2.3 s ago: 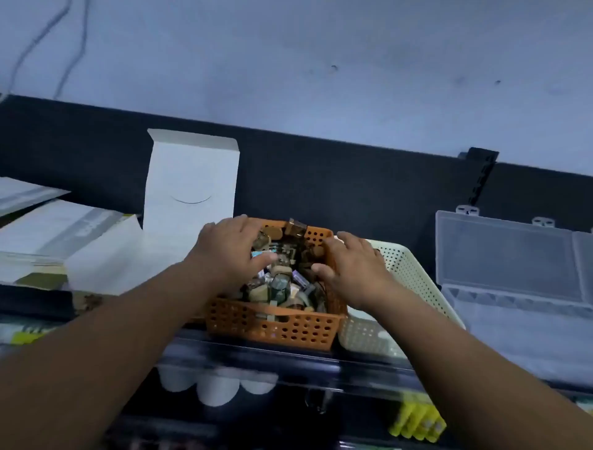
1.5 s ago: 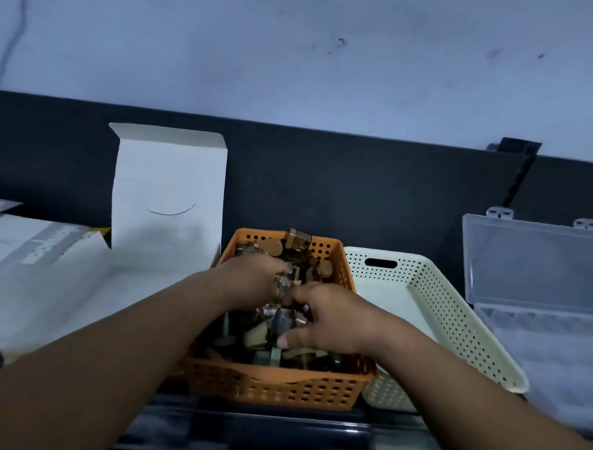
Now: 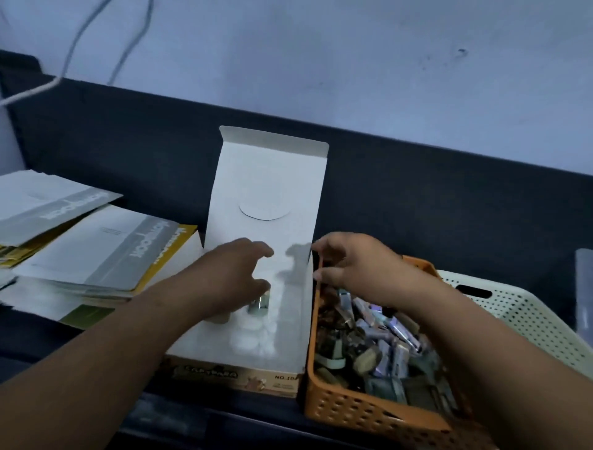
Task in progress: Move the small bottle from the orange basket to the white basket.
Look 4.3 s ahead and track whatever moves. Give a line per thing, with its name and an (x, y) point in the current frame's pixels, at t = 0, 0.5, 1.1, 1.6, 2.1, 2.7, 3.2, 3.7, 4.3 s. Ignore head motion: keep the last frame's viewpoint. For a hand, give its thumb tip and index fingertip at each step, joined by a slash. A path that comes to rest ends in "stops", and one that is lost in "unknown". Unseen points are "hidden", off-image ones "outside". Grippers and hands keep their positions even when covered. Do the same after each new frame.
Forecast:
green translucent sharpener: hidden hidden (349, 294) (236, 277) (240, 305) (245, 340) stops
olive-brown translucent sharpener: hidden hidden (368, 289) (266, 273) (275, 292) (287, 317) stops
teal eraser in white sleeve: hidden hidden (362, 353) (362, 353) (362, 353) (412, 329) (455, 308) (476, 355) (476, 355)
orange eraser in white sleeve: hidden hidden (401, 362) (401, 362) (401, 362) (401, 362) (494, 303) (559, 380) (559, 380)
left hand: (272, 278)/(277, 243) (360, 349)/(362, 316) (362, 314)/(361, 286) (247, 294)/(246, 260) (383, 312)/(390, 292) (367, 353)/(381, 337) (453, 294)/(469, 291) (461, 299)/(471, 298) (368, 335)/(375, 314)
right hand: (311, 274)/(309, 249) (359, 363)/(355, 329) (373, 305)/(363, 280) (267, 284)/(264, 252) (384, 328)/(376, 312) (385, 346)/(379, 331) (485, 316)/(493, 307) (536, 348)/(525, 321) (401, 358)/(376, 330)

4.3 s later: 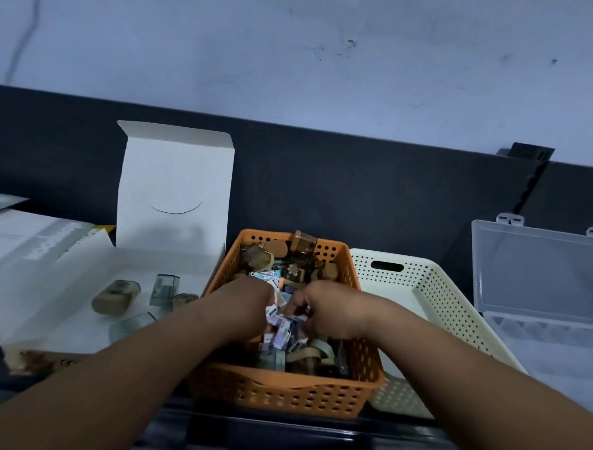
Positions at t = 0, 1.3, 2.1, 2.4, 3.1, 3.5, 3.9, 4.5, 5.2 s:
brown bottle-shaped sharpener: hidden hidden (310, 357) (308, 357) (145, 241) (107, 302) stops
green translucent sharpener: hidden hidden hidden hidden (196, 267) (159, 290) stops
green translucent sharpener: hidden hidden hidden hidden hidden hidden hidden (289, 338) (191, 266)
left hand: (266, 314)/(280, 295) (350, 284)/(353, 274) (305, 367)/(312, 356) (301, 380)/(324, 361) (155, 250)/(165, 226) (116, 288)/(121, 255) (228, 297)/(244, 265) (245, 354)/(261, 353) (158, 251)/(170, 244)
right hand: (297, 332)/(279, 310) (401, 287)/(391, 273) (324, 344)/(302, 328) (315, 339)/(302, 319) (189, 266)/(190, 253) (154, 273)/(157, 252) (253, 327)/(243, 312) (290, 351)/(282, 324) (179, 273)/(190, 261)

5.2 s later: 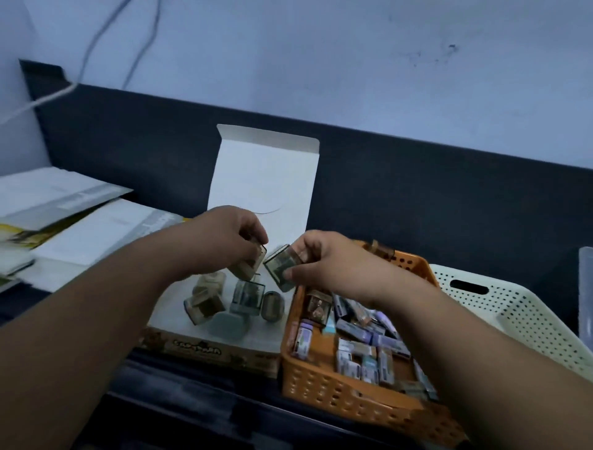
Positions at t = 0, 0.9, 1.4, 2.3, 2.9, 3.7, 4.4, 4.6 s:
brown bottle-shaped sharpener: (247, 261) (203, 306) stops
green translucent sharpener: (283, 267) (255, 297) (255, 297) (255, 297) hidden hidden hidden hidden
purple eraser in white sleeve: hidden hidden hidden hidden hidden hidden (452, 305) (480, 343)
left hand: (259, 251)/(271, 245) (360, 355)/(362, 344) (347, 343)/(354, 343) (475, 306)/(479, 302) (343, 289)/(352, 270) (332, 297)/(331, 280) (330, 298)/(332, 278) (330, 297)/(332, 275)
right hand: (280, 274)/(287, 263) (391, 371)/(364, 342) (383, 372)/(373, 348) (528, 340)/(520, 322) (376, 335)/(370, 328) (362, 340)/(354, 320) (461, 280)/(451, 281) (477, 307)/(476, 301)

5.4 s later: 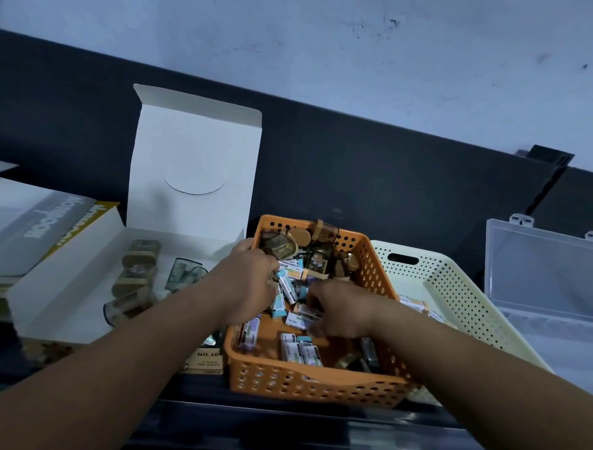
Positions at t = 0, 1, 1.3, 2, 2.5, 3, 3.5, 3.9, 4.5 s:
pair of teal erasers: hidden hidden hidden (292, 346) (292, 346) (292, 348) (299, 345) (371, 274) (433, 308)
left hand: (277, 279)/(273, 270) (277, 282)/(280, 258) (278, 281)/(279, 258) (279, 282)/(280, 255) (278, 281)/(281, 256) (276, 279)/(277, 263) (276, 280)/(275, 268) (277, 280)/(281, 255) (257, 272)/(273, 268)
right hand: (307, 331)/(307, 308) (340, 289)/(337, 272) (278, 343)/(284, 327) (343, 269)/(341, 268) (364, 270)/(357, 257) (273, 345)/(282, 324) (293, 351)/(286, 328) (368, 276)/(368, 261) (284, 322)/(262, 314)

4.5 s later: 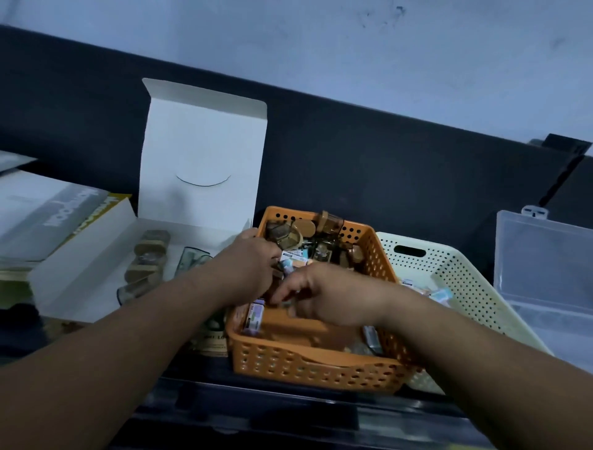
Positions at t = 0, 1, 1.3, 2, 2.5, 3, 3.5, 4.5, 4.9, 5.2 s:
purple eraser in white sleeve: (254, 316) (395, 250) hidden hidden hidden hidden hidden hidden hidden hidden
teal eraser in white sleeve: hidden (291, 299) (298, 299) (315, 299) (312, 281) (435, 295) hidden hidden hidden hidden
purple eraser in white sleeve: (342, 290) (342, 290) (342, 290) (347, 285) (351, 281) (451, 304) hidden hidden hidden hidden
brown bottle-shaped sharpener: hidden (305, 227) (305, 227) (305, 227) (305, 227) (305, 227) (297, 217) (280, 193) (159, 224) (172, 255)
brown translucent sharpener: (330, 223) (330, 223) (330, 223) (330, 223) (330, 223) (330, 223) (330, 223) (308, 201) (197, 229) (209, 240)
left hand: (262, 260)/(278, 257) (287, 266)/(288, 248) (324, 282)/(330, 250) (297, 294)/(303, 286) (320, 261)/(331, 269) (434, 275)/(437, 272) (320, 224)/(323, 219) (287, 201)/(284, 190) (170, 214)/(169, 211) (186, 224)/(182, 216)
right hand: (287, 308)/(266, 300) (393, 251)/(398, 261) (392, 264)/(387, 251) (325, 313)/(317, 286) (347, 258)/(337, 260) (458, 275)/(453, 276) (377, 234)/(371, 223) (308, 204)/(309, 191) (195, 230)/(203, 223) (211, 227)/(210, 221)

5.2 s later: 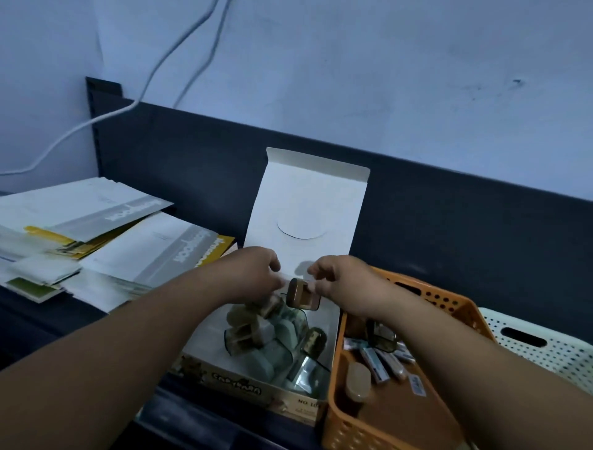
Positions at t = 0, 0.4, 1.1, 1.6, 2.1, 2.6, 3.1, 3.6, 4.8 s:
brown translucent sharpener: (303, 294) hidden hidden hidden (316, 307) (316, 307) (316, 307) (316, 307) hidden
olive-brown translucent sharpener: (382, 333) (382, 333) (394, 320) (389, 305) (286, 268) (271, 313) hidden hidden hidden
brown translucent sharpener: hidden hidden (416, 320) (419, 313) (323, 282) hidden hidden hidden hidden
brown bottle-shaped sharpener: (357, 387) (357, 387) (357, 387) (357, 387) (357, 387) (357, 387) (357, 387) (372, 385) (265, 302)
brown bottle-shaped sharpener: hidden hidden hidden hidden hidden hidden (444, 369) (435, 365) (296, 291)
left hand: (287, 277)/(282, 267) (378, 295)/(379, 283) (394, 332)/(401, 304) (393, 321)/(398, 294) (296, 283)/(298, 252) (280, 294)/(288, 259) (388, 370)/(396, 330) (386, 392)/(404, 355) (257, 300)/(275, 262)
right hand: (308, 282)/(305, 275) (408, 304)/(402, 289) (411, 325)/(409, 300) (415, 315)/(413, 298) (323, 279)/(322, 265) (313, 275)/(308, 263) (409, 339)/(402, 316) (424, 378)/(412, 349) (295, 302)/(291, 259)

